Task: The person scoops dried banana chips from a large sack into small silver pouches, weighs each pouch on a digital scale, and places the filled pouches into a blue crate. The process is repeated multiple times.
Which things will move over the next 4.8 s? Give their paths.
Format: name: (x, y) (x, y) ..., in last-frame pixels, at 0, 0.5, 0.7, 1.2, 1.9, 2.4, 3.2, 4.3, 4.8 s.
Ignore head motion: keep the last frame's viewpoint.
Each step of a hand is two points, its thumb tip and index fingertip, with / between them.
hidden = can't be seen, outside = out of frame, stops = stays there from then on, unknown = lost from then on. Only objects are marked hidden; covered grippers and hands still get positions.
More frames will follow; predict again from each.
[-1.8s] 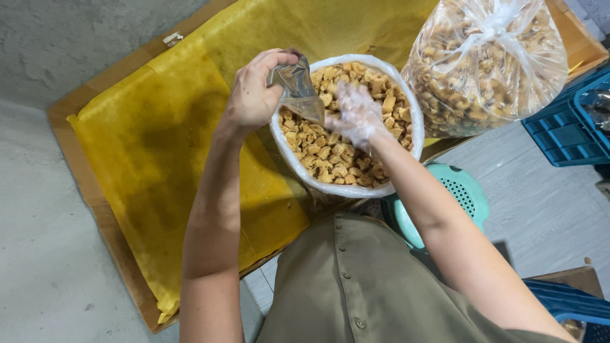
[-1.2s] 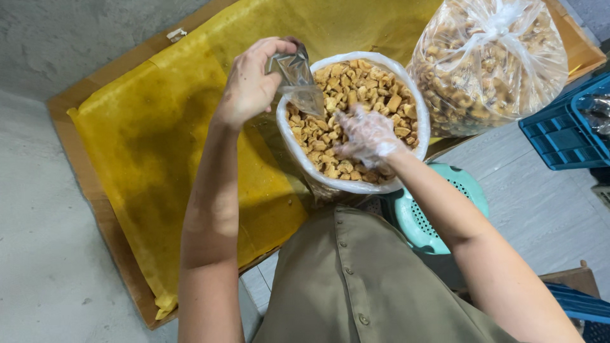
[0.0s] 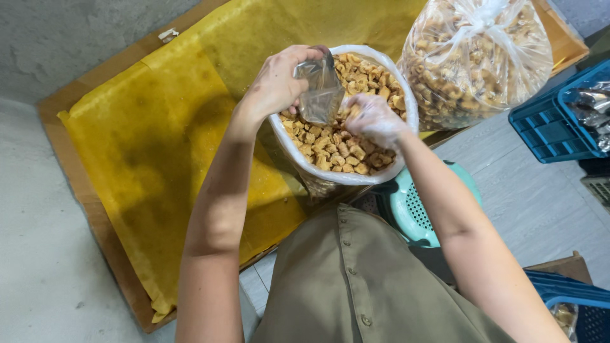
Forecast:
silver and clear pouch: (320, 86) (364, 97) (364, 91) (363, 91) (369, 90) (352, 86) (325, 80) (328, 84) (361, 93)
left hand: (301, 86)/(319, 55) (363, 77)/(372, 60) (362, 76)/(366, 54) (358, 84)/(369, 60) (349, 77)/(362, 43) (336, 75)/(351, 51) (303, 73)/(313, 45) (308, 81)/(318, 44) (357, 78)/(356, 46)
right hand: (353, 127)/(346, 116) (377, 28)/(383, 11) (372, 30)/(377, 9) outside/(384, 8) outside/(383, 5) (406, 27)/(406, 19) (348, 157)/(338, 125) (355, 106)/(355, 92) (401, 9)/outside

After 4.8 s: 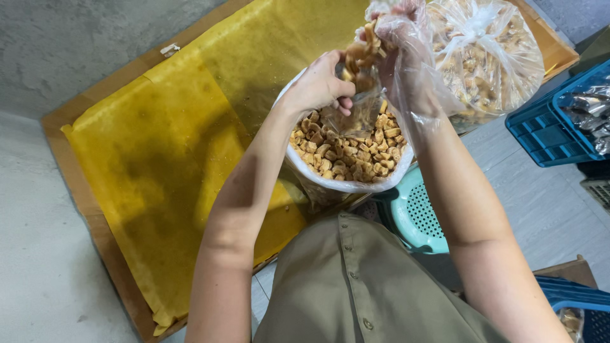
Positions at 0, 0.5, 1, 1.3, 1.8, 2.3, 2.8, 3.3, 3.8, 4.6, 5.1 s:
silver and clear pouch: (355, 103) (353, 98) (330, 89) (325, 93) (317, 87) (318, 87) (340, 99) (349, 101) (353, 97) (328, 94) (265, 82)
left hand: (350, 88)/(348, 58) (336, 88)/(349, 61) (309, 94)/(318, 64) (305, 95)/(313, 63) (297, 80)/(303, 46) (299, 84)/(306, 46) (331, 97)/(337, 64) (345, 87)/(343, 54) (348, 79)/(350, 59) (310, 81)/(325, 60) (234, 80)/(249, 46)
right hand: (388, 23)/(388, 10) (416, 35)/(428, 7) (354, 128)/(375, 86) (354, 143)/(371, 88) (362, 150)/(352, 116) (352, 130)/(357, 124) (375, 33)/(360, 38) (350, 42)/(346, 39) outside/(382, 18) (373, 87)/(372, 98) (360, 145)/(355, 143)

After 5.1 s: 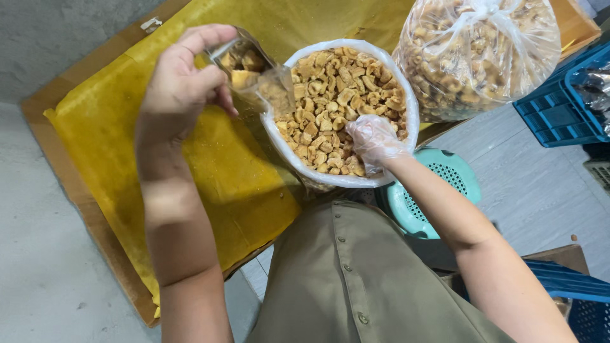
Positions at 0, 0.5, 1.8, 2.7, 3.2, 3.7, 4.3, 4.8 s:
silver and clear pouch: (255, 76) (303, 73) (338, 90) (393, 119) (568, 326) outside outside outside
left hand: (221, 75)/(236, 35) (279, 75)/(293, 28) (318, 82)/(336, 53) (384, 98)/(408, 81) (564, 306)/(598, 314) outside outside outside
right hand: (359, 137)/(355, 134) (357, 117)/(359, 131) (391, 39)/(391, 19) (465, 122)/(468, 104) outside outside outside outside

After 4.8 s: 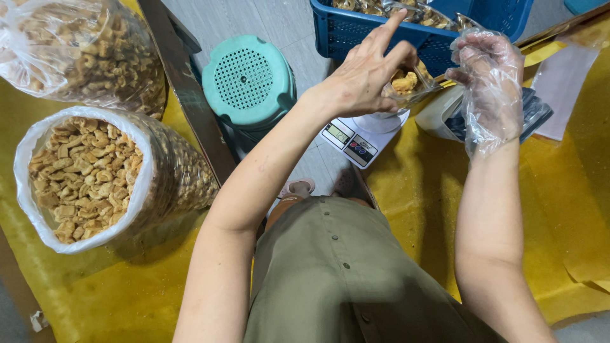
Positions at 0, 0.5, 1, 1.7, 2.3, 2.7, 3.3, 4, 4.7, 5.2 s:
silver and clear pouch: (406, 84) (366, 74) (150, 109) (23, 270) outside outside outside outside outside outside
left hand: (396, 107)/(412, 59) (353, 45)/(343, 37) (74, 90)/(73, 101) outside outside outside outside outside outside outside
right hand: (464, 49)/(469, 41) (434, 57)/(436, 50) (236, 116)/(219, 117) (102, 220)/(91, 213) (69, 220)/(65, 223) (41, 229)/(53, 229) (5, 197)/(0, 190) (18, 222)/(7, 218) outside (52, 228)/(69, 225)

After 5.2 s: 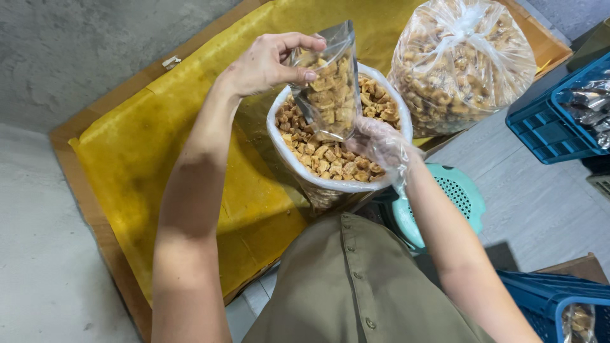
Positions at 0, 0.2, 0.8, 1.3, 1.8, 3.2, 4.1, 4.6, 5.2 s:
silver and clear pouch: (329, 84) (329, 92) (323, 101) (318, 103) (317, 119) (403, 246) outside outside outside
left hand: (311, 80)/(321, 48) (308, 60)/(320, 64) (324, 72)/(313, 60) (315, 87)/(316, 78) (306, 90)/(294, 85) (405, 189)/(397, 183) outside outside outside
right hand: (352, 121)/(348, 125) (361, 121)/(349, 114) (358, 125)/(349, 118) (352, 127)/(347, 126) (356, 122)/(350, 125) (448, 212)/(444, 215) outside outside outside

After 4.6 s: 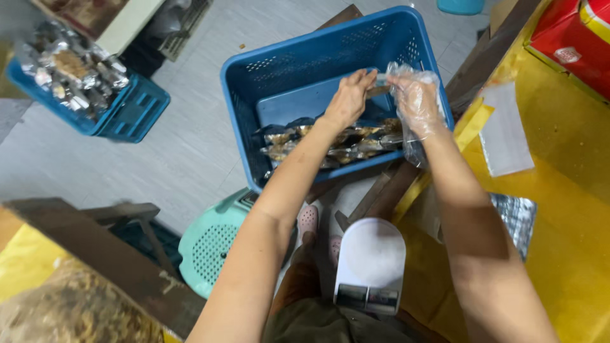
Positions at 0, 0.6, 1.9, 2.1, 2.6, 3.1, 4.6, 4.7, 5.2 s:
silver and clear pouch: (377, 91) (371, 108) (367, 80) (367, 80) (367, 80) hidden hidden hidden hidden
silver and clear pouch: hidden hidden (438, 155) (439, 156) (438, 161) (292, 237) outside outside outside
left hand: (364, 91)/(375, 70) (363, 111)/(362, 96) (436, 156)/(419, 138) (448, 169)/(425, 142) (426, 156)/(423, 152) (272, 260)/(274, 251) outside outside outside
right hand: (389, 81)/(387, 81) (379, 101)/(376, 103) (441, 101)/(436, 91) (438, 105)/(433, 96) (450, 108)/(445, 96) (287, 270)/(276, 252) outside outside outside

